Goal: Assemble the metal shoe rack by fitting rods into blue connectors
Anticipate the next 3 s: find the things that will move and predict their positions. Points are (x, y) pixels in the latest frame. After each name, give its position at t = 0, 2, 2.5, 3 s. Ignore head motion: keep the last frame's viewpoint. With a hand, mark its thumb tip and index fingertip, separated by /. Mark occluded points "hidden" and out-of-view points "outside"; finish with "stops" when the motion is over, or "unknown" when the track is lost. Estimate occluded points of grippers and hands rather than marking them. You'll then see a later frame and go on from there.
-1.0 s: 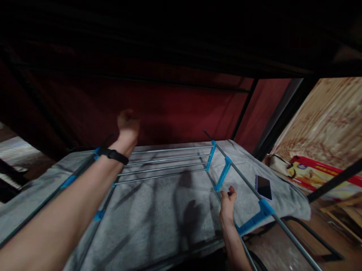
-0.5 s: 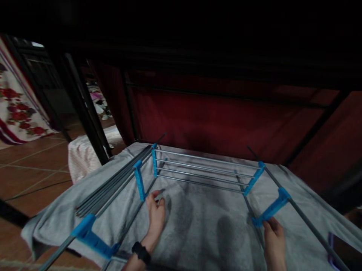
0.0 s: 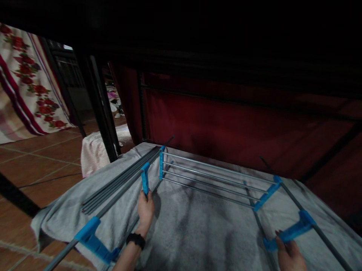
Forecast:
metal shoe rack frame with blue connectors: (204, 189) (203, 181) stops
left hand: (150, 192)/(149, 193) (160, 180)/(156, 185) unknown

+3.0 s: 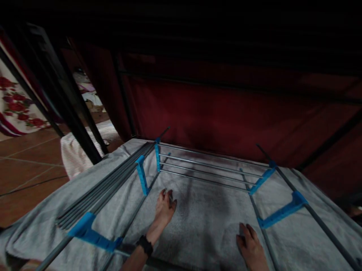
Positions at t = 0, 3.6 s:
right hand: (240, 236)/(240, 226) (254, 184)/(265, 177)

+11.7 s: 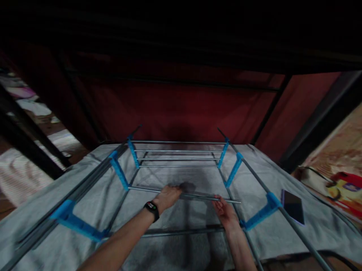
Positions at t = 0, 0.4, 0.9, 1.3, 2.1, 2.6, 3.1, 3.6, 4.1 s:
gray metal rod: (184, 194) (183, 202) (180, 204) (178, 203) (185, 201) (185, 200) (183, 199) (178, 199) (175, 197)
left hand: (177, 195)/(180, 195) (175, 204)/(178, 205) (173, 208)/(178, 207) (176, 205)/(178, 204) (180, 203)/(183, 203) (181, 204)/(182, 203) (181, 200)/(183, 200) (178, 201)/(180, 199) (182, 199)/(184, 199)
right hand: (218, 198)/(220, 197) (218, 200)/(218, 198) (218, 200)/(218, 198) (216, 196)/(217, 197) (216, 191)/(215, 192) (220, 191)/(220, 193) stops

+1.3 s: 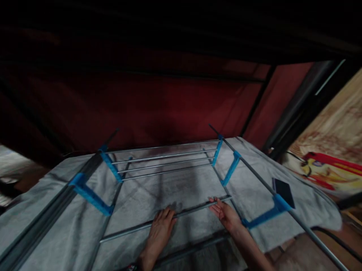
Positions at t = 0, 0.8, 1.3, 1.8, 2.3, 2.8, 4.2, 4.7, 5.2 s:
gray metal rod: (175, 215) (183, 211) (183, 211) (181, 210) (175, 211) (171, 209) (172, 200) (174, 199) (175, 200)
left hand: (173, 219)/(175, 215) (178, 215)/(180, 212) (179, 215)/(180, 213) (179, 212)/(180, 210) (175, 213)/(177, 209) (179, 210)/(181, 208) (180, 198)/(182, 196) (182, 200)/(184, 195) (183, 201)/(186, 196)
right hand: (215, 199)/(216, 200) (214, 193)/(213, 194) (218, 192)/(219, 195) (218, 193)/(219, 194) (216, 195)/(217, 195) (216, 194)/(217, 193) (214, 187)/(214, 186) (213, 189)/(213, 190) (213, 190)/(213, 191)

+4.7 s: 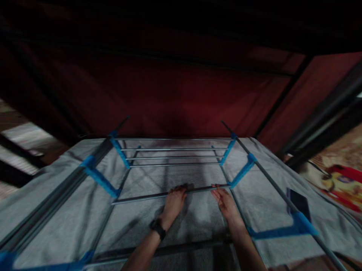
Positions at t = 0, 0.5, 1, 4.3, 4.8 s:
left hand: (184, 195)/(187, 190) (185, 196)/(189, 192) (181, 198)/(186, 194) (164, 200)/(173, 196) (165, 200)/(173, 197)

